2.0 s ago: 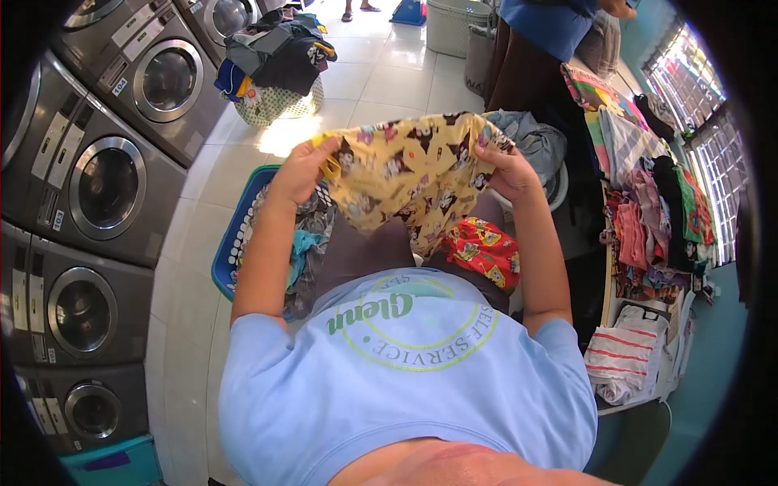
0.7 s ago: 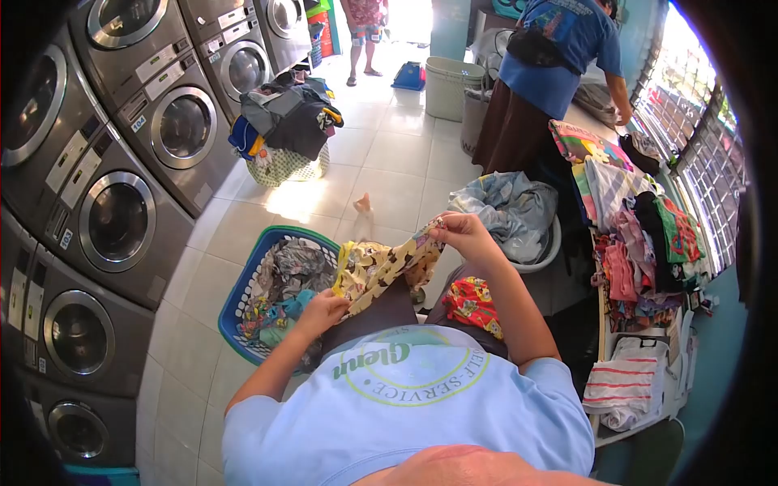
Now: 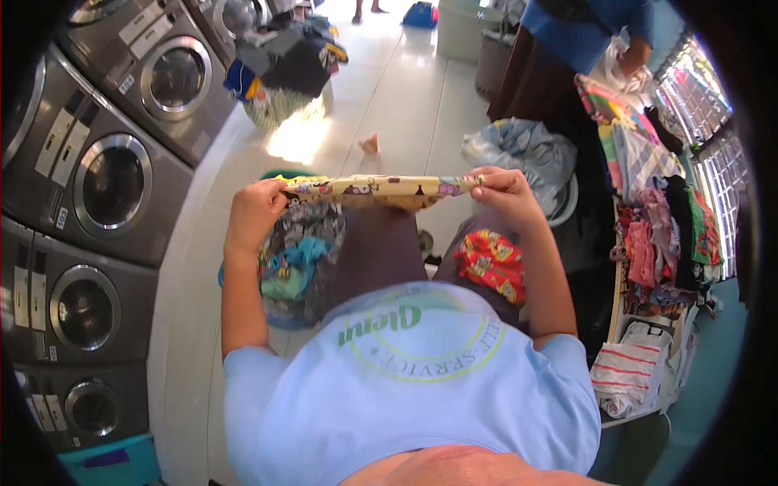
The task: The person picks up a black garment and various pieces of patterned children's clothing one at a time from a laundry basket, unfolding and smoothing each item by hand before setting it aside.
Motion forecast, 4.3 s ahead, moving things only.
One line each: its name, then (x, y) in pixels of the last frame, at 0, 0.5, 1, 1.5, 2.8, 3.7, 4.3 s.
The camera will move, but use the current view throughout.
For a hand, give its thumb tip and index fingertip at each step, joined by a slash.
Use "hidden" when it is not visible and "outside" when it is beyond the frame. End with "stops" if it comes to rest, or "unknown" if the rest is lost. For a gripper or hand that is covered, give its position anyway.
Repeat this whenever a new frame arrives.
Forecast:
yellow cartoon-print child's top: (383, 188) (373, 237) (354, 151) (372, 234) (369, 232) (377, 237) (384, 240)
grey Sesame Street print pants: (258, 268) (258, 268) (258, 268) (258, 268) (258, 268) (375, 182) (453, 181)
left hand: (280, 194)/(283, 185) (294, 243)/(299, 240) (258, 124)/(262, 114) (300, 234)/(305, 232) (293, 221)/(294, 219) (345, 252)/(366, 236) (451, 221)/(457, 201)
right hand: (473, 193)/(468, 188) (454, 232)/(451, 234) (472, 119)/(462, 113) (467, 216)/(462, 219) (408, 197)/(400, 204) (365, 249)/(359, 204) (457, 222)/(445, 200)

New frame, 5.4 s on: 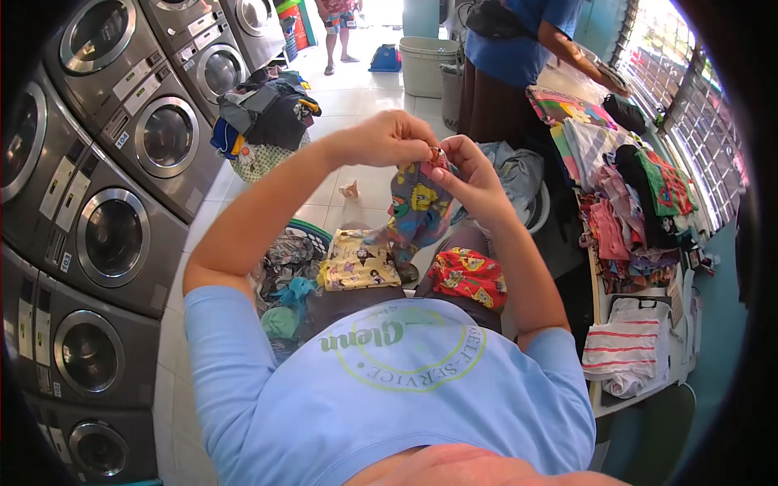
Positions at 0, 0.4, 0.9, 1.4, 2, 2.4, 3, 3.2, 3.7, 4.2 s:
grey Sesame Street print pants: (418, 204) (411, 220) (405, 168) (387, 151) (409, 200) (431, 183) (390, 151) (386, 162) (390, 155) (399, 164)
left hand: (424, 155)/(430, 162) (394, 130)/(396, 145) (314, 81)/(301, 92) (354, 79)/(342, 77) (413, 145)/(407, 118) (432, 92)/(435, 77) (406, 83)/(405, 73) (395, 82)/(393, 76) (360, 83)/(369, 71) (374, 103)/(382, 93)
right hand: (433, 168)/(432, 155) (443, 138)/(393, 171) (481, 85)/(483, 80) (464, 70)/(454, 60) (465, 78)/(446, 71) (463, 99)/(454, 107) (411, 187)/(402, 180) (405, 197)/(396, 188) (440, 166)/(442, 163) (454, 138)/(444, 130)

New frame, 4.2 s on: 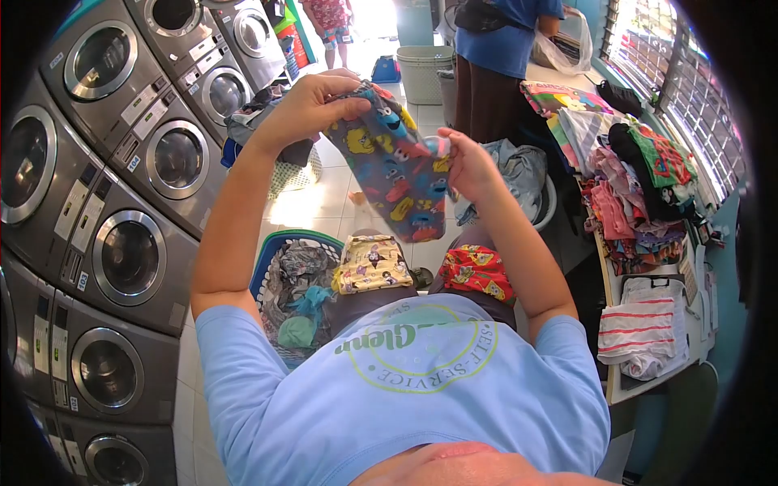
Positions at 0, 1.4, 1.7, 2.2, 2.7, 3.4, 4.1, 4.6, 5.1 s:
grey Sesame Street print pants: (395, 162) (419, 196) (405, 181) (412, 235) (441, 226) (466, 265) (474, 268) stops
black and grey comic-print garment: (306, 262) (306, 262) (306, 262) (306, 262) (306, 262) (306, 262) (306, 262) (296, 261) (265, 224)
left hand: (366, 108)/(374, 99) (397, 211)/(403, 191) (360, 171)/(360, 160) (405, 188)/(410, 177) (296, 214)/(296, 212) (287, 290)/(285, 289) (300, 262)/(282, 248) (316, 285)/(313, 283) (265, 224)/(271, 227)
right hand: (448, 135)/(438, 129) (441, 170)/(443, 138) (450, 154)/(447, 125) (421, 224)/(426, 213) (474, 199)/(461, 200) (478, 272)/(480, 251) (482, 278)/(486, 253) (470, 278)/(477, 253) (352, 264)/(343, 249)

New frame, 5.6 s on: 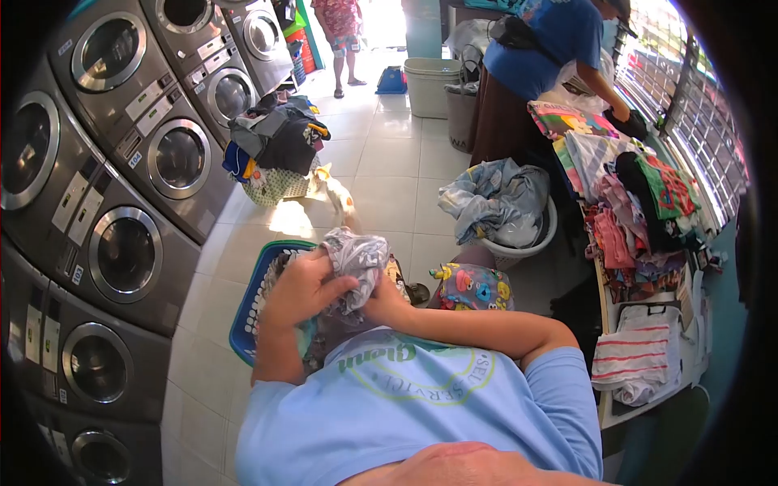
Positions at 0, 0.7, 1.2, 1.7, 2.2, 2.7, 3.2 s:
black and grey comic-print garment: (355, 267) (400, 246) (414, 238) (401, 228) (404, 239) (400, 230) (391, 244)
left hand: (355, 282)/(350, 256) (386, 322)/(403, 263) (401, 300)/(398, 214) (401, 263)/(380, 206) (351, 223)/(351, 212) (330, 203)/(333, 194) (294, 198)/(300, 191)
right hand: (345, 298)/(344, 271) (389, 247)/(397, 214) (419, 225)/(439, 192) (417, 249)/(404, 201) (472, 195)/(466, 180) (484, 181)/(477, 184) (505, 174)/(496, 177)

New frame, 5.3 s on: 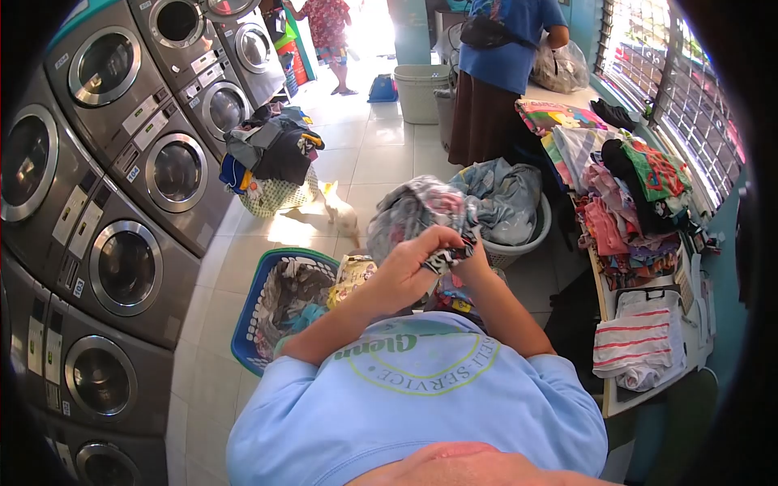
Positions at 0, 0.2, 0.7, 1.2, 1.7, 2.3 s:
black and grey comic-print garment: (422, 219) (467, 227) (473, 252) (423, 240) (407, 218) (415, 267)
left hand: (435, 265)/(457, 247) (433, 303)/(469, 283) (424, 300)/(453, 283) (375, 218)/(387, 206) (315, 225)/(302, 216) (401, 237)/(398, 227)
right hand: (454, 217)/(439, 210) (471, 207)/(455, 196) (474, 205)/(458, 196) (451, 207)/(426, 208) (496, 183)/(476, 176) (426, 215)/(412, 224)

